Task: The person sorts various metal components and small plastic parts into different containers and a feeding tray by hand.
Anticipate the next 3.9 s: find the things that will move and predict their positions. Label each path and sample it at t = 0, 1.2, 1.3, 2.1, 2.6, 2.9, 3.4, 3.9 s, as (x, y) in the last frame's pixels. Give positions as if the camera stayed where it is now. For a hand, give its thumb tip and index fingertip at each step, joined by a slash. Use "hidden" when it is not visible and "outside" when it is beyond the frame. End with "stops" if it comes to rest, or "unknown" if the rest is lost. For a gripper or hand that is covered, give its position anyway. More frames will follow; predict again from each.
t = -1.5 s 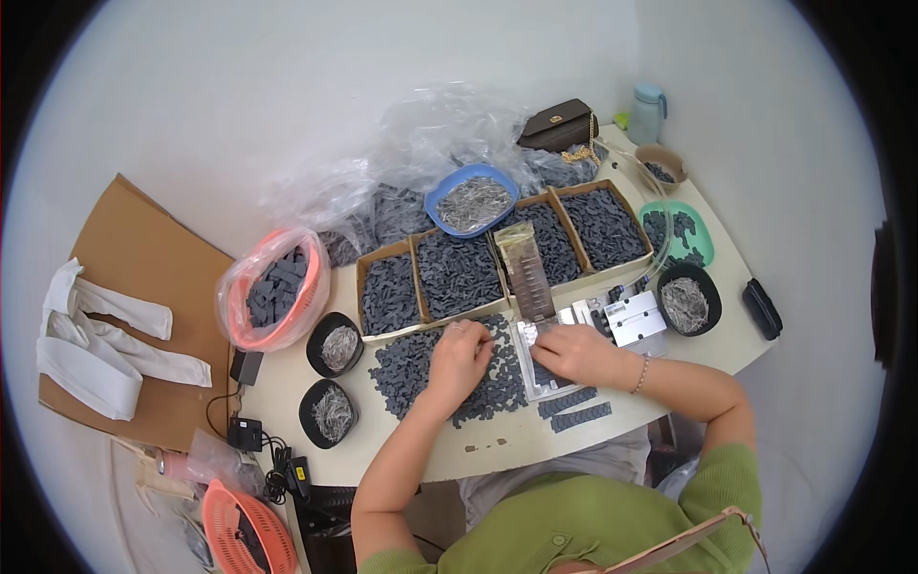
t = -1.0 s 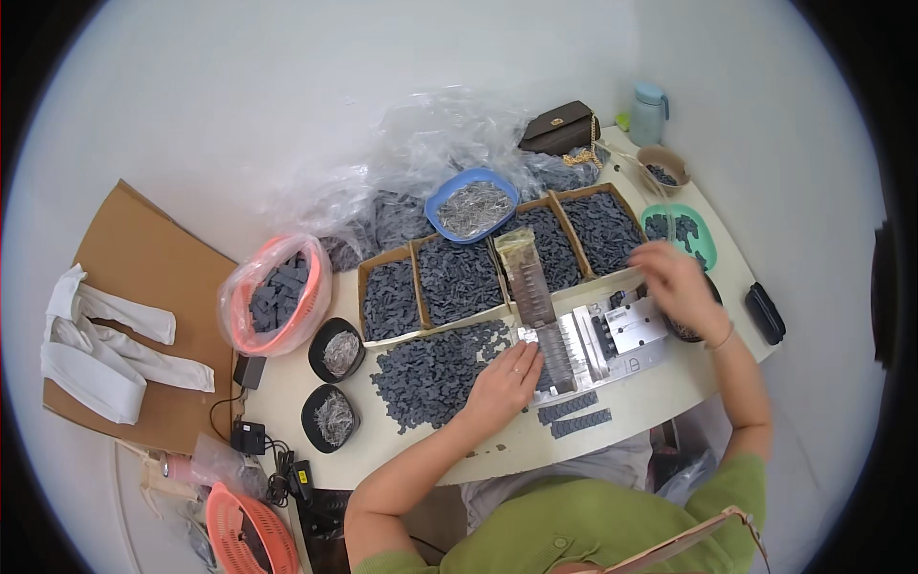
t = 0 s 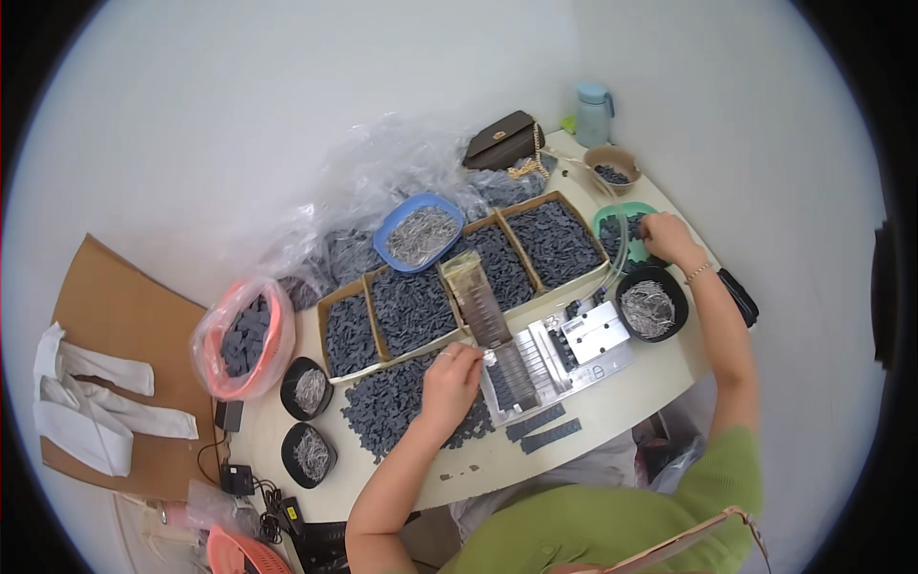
left hand: (478, 363)/(479, 356) (479, 400)/(477, 372) (471, 397)/(474, 373) (484, 354)/(492, 327) (481, 344)/(494, 317) (483, 338)/(499, 311) (471, 239)/(481, 196) (488, 178)/(459, 137)
right hand: (648, 241)/(648, 233) (618, 341)/(603, 322) (656, 332)/(651, 314) (673, 334)/(671, 318) stops

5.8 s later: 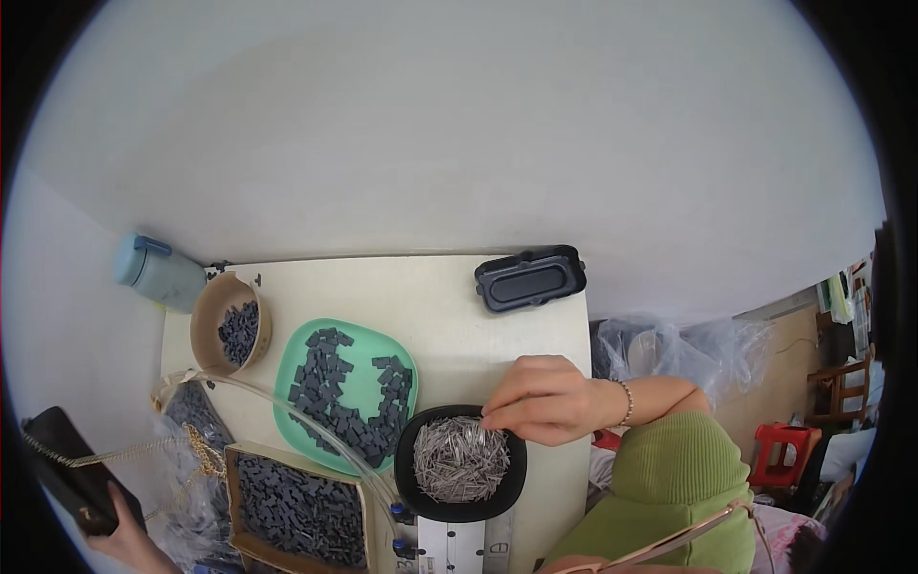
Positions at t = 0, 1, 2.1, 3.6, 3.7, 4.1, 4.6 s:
brown handbag with gold chain: (79, 474) (156, 447) stops
left hand: (109, 481)/(78, 496) outside outside outside outside outside outside
right hand: (504, 421)/(488, 421) (519, 388)/(504, 387) (459, 468)/(449, 472) outside outside outside (259, 572)/(254, 569)

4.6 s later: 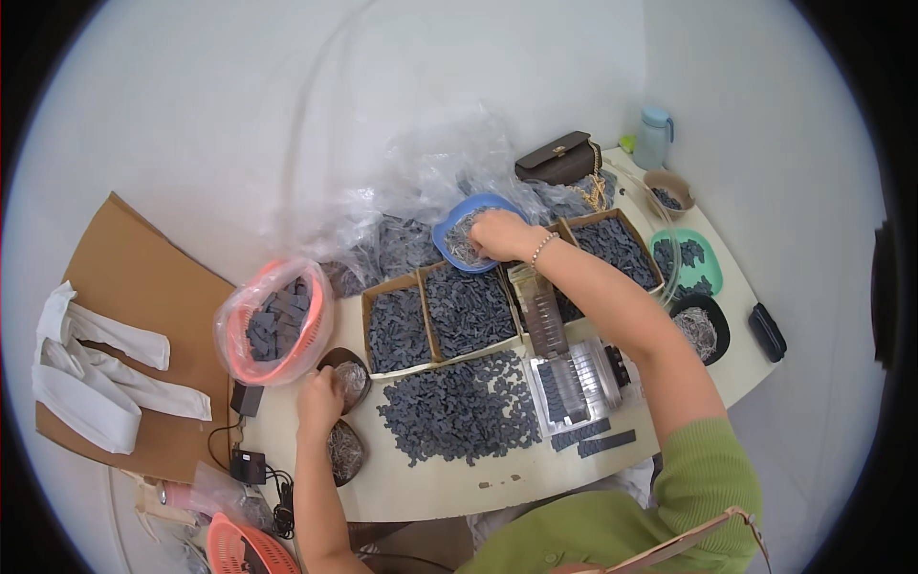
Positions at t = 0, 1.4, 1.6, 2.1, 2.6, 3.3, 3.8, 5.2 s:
hinged metal jig lid: (541, 310) (541, 310) (541, 310) (541, 310) (541, 310) (541, 310) (541, 310) (563, 386)
left hand: (337, 384)/(332, 381) (560, 421)/(547, 378) (551, 402)/(537, 364) (564, 411)/(550, 367) (568, 414)/(553, 368) (576, 437)/(561, 391) (574, 438)/(560, 391) (515, 426)/(502, 386)
right hand: (484, 251)/(483, 247) (529, 286)/(533, 283) (562, 364)/(565, 356) (578, 384)/(571, 363) (580, 384)/(565, 364) (591, 395)/(569, 379) (586, 394)/(567, 383) (580, 442)/(570, 438)

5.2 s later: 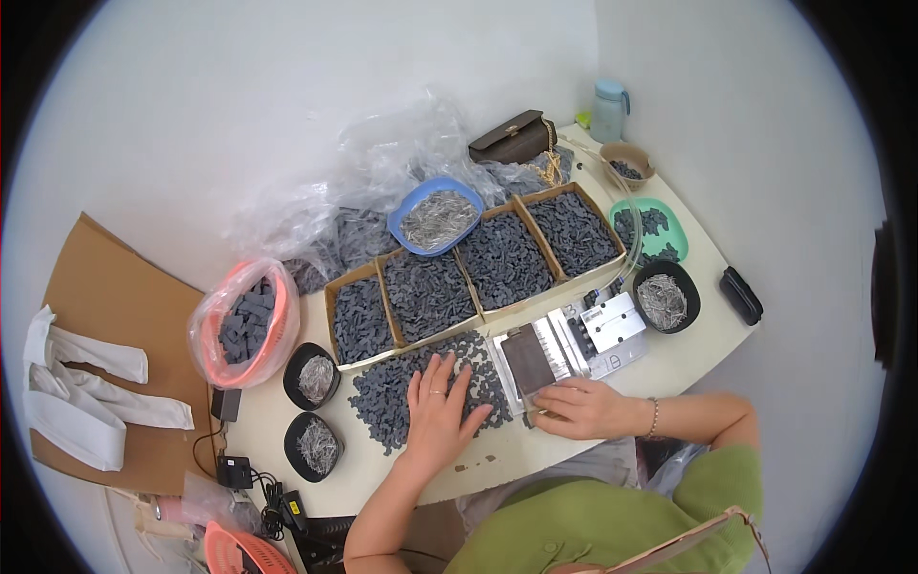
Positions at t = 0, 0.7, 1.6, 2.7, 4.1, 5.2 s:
hinged metal jig lid: (529, 363) (510, 306) (496, 286) stops
gray plastic link strip: hidden (519, 365) (460, 335) hidden hidden hidden
left hand: (485, 407)/(468, 367) (517, 410)/(518, 382) (435, 338)/(428, 338) (470, 366)/(476, 349) (493, 381)/(494, 370) (529, 394)/(523, 380)
right hand: (552, 419)/(541, 415) (519, 301)/(509, 276) (579, 244)/(573, 235) (542, 374)/(532, 362) (546, 401)/(535, 391) (532, 339)/(524, 334)

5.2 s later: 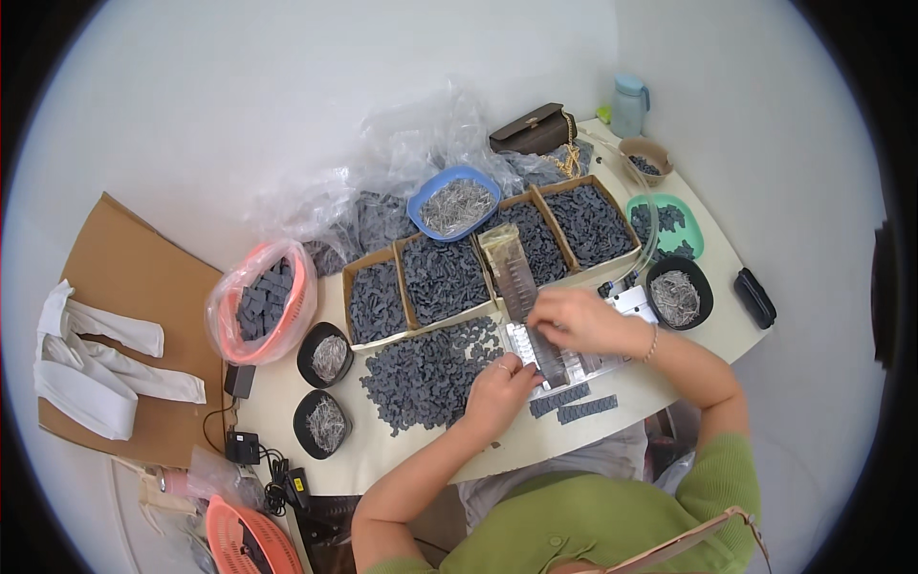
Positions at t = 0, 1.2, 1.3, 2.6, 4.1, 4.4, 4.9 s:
left hand: (539, 383)/(535, 369) (514, 368)/(518, 359) (518, 367)/(522, 356) (497, 356)/(497, 350) (509, 337)/(512, 331) (512, 341)/(517, 332) (515, 372)/(527, 344)
right hand: (546, 327)/(538, 321) (539, 348)/(536, 339) (539, 347)/(538, 339) (521, 336)/(517, 331) (650, 232)/(651, 223) (663, 231)/(665, 225) (608, 280)/(603, 273)

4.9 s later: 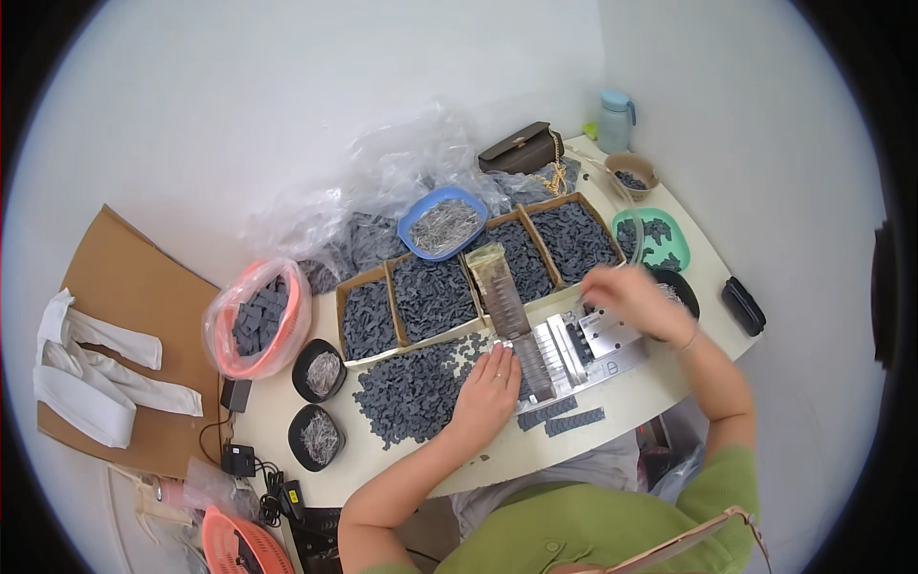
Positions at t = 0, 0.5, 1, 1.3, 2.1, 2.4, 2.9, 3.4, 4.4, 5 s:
left hand: (505, 386)/(516, 359) (357, 412)/(349, 393) (316, 430)/(314, 427) (435, 401)/(432, 397) (529, 415)/(536, 387) (446, 386)/(439, 359) (335, 371)/(332, 369) (388, 366)/(383, 364) (527, 403)/(523, 374) (540, 392)/(521, 344)
right hand: (595, 295)/(590, 288) (526, 357)/(523, 351) (651, 304)/(646, 293) (665, 315)/(666, 310) (554, 390)/(544, 381) (565, 405)/(550, 381) (480, 243)/(477, 234) (460, 237)/(462, 233) (535, 360)/(529, 351) (551, 376)/(540, 355)

